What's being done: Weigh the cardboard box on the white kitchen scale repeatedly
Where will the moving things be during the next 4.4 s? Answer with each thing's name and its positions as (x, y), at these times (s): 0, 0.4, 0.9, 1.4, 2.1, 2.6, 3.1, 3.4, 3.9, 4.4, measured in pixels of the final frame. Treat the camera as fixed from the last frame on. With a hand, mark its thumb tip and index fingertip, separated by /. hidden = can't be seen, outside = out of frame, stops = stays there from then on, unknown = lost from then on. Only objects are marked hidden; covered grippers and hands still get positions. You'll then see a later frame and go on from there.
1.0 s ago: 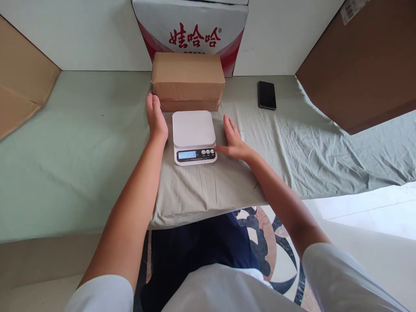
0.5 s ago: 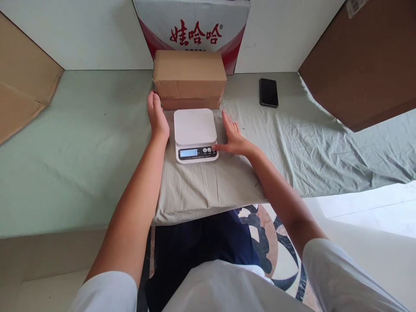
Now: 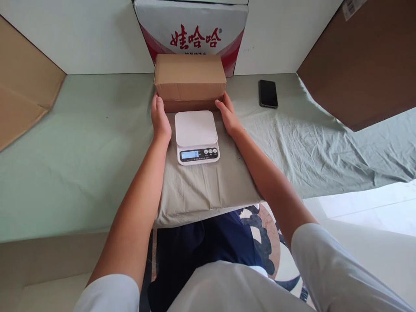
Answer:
small brown cardboard box: (190, 82) (189, 77) (197, 94) (193, 106) stops
left hand: (154, 95)/(160, 90) (153, 100)/(154, 87) (140, 135)/(153, 110) (144, 147)/(150, 124) (148, 147)/(154, 126) (147, 146)/(154, 123) (144, 144)/(151, 123) (141, 142)/(150, 121) (104, 115)/(130, 111) (118, 115)/(140, 105)
right hand: (213, 95)/(214, 85) (208, 93)/(215, 77) (231, 136)/(238, 99) (225, 145)/(233, 114) (225, 144)/(232, 118) (225, 143)/(233, 113) (228, 141)/(234, 110) (243, 129)/(244, 110) (259, 104)/(248, 101) (246, 111)/(241, 108)

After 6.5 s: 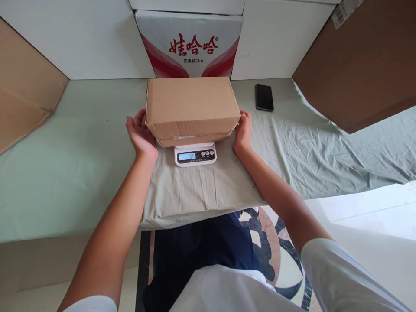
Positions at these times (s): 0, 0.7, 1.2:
left hand: (122, 115)/(144, 110) (120, 115)/(144, 110) (107, 111)/(137, 110)

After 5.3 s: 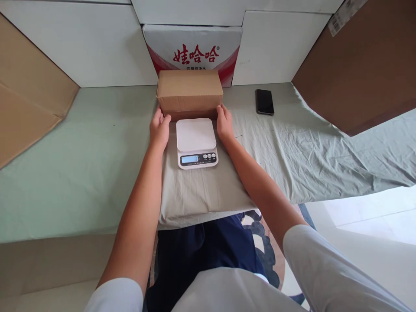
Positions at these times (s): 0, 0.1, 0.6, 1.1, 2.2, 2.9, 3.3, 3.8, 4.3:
small brown cardboard box: (190, 94) (190, 94) (189, 85) (195, 96) (195, 116) stops
left hand: (172, 114)/(169, 107) (174, 116)/(170, 106) (173, 114)/(167, 101) (170, 144)/(161, 115) (176, 156)/(165, 131) (173, 156)/(155, 130) (149, 154)/(136, 137) (144, 151)/(138, 140) (145, 149)/(141, 141)
right hand: (217, 102)/(210, 105) (216, 102)/(210, 105) (216, 96)/(212, 92) (231, 135)/(229, 109) (229, 145)/(227, 123) (232, 143)/(233, 120) (251, 132)/(244, 123) (235, 138)/(234, 130) (236, 136)/(230, 135)

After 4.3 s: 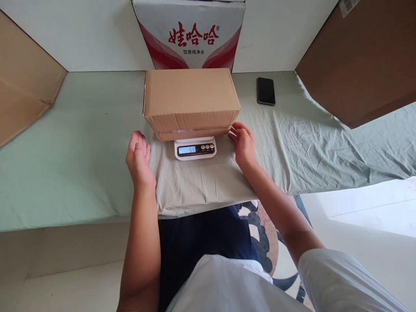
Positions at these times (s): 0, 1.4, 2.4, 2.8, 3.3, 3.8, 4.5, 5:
small brown cardboard box: (191, 104) (191, 104) (181, 50) (186, 81) (187, 81) (187, 81) (187, 81) (183, 52)
left hand: (139, 138)/(136, 130) (144, 141)/(144, 127) (129, 74)/(142, 77) (148, 89)/(161, 91) (84, 100)/(104, 92) (88, 99)/(117, 95) (128, 81)/(153, 85) (113, 76)/(147, 71)
right hand: (235, 127)/(229, 125) (244, 121)/(235, 118) (217, 82)/(217, 71) (213, 87)/(214, 87) (246, 85)/(242, 87) (239, 85)/(237, 89) (219, 86)/(217, 84) (214, 83)/(222, 56)

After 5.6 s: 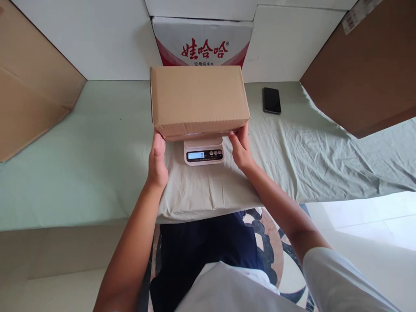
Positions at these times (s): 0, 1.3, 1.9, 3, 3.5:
left hand: (156, 148)/(166, 119) (157, 146)/(170, 124) (140, 145)/(147, 120) (122, 143)/(145, 122) (128, 136)/(148, 122)
right hand: (229, 132)/(230, 111) (229, 135)/(232, 113) (247, 128)/(252, 107) (245, 124)/(240, 122) (241, 129)/(241, 121)

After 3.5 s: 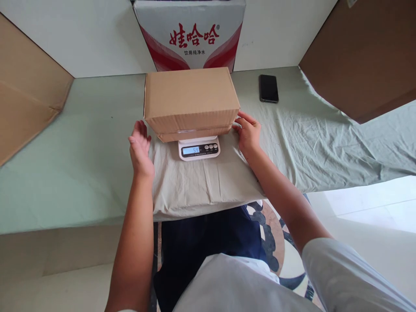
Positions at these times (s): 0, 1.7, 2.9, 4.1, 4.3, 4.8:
small brown cardboard box: (191, 104) (193, 104) (186, 69) (189, 82) stops
left hand: (116, 134)/(139, 119) (141, 143)/(164, 119) (129, 79)/(153, 74) (137, 84)/(163, 83) (133, 88)/(160, 86) (141, 86)/(162, 84)
right hand: (236, 121)/(236, 113) (231, 119)/(221, 99) (226, 67)/(218, 59) (220, 88)/(214, 79) (221, 86)/(219, 77) (224, 85)/(222, 80)

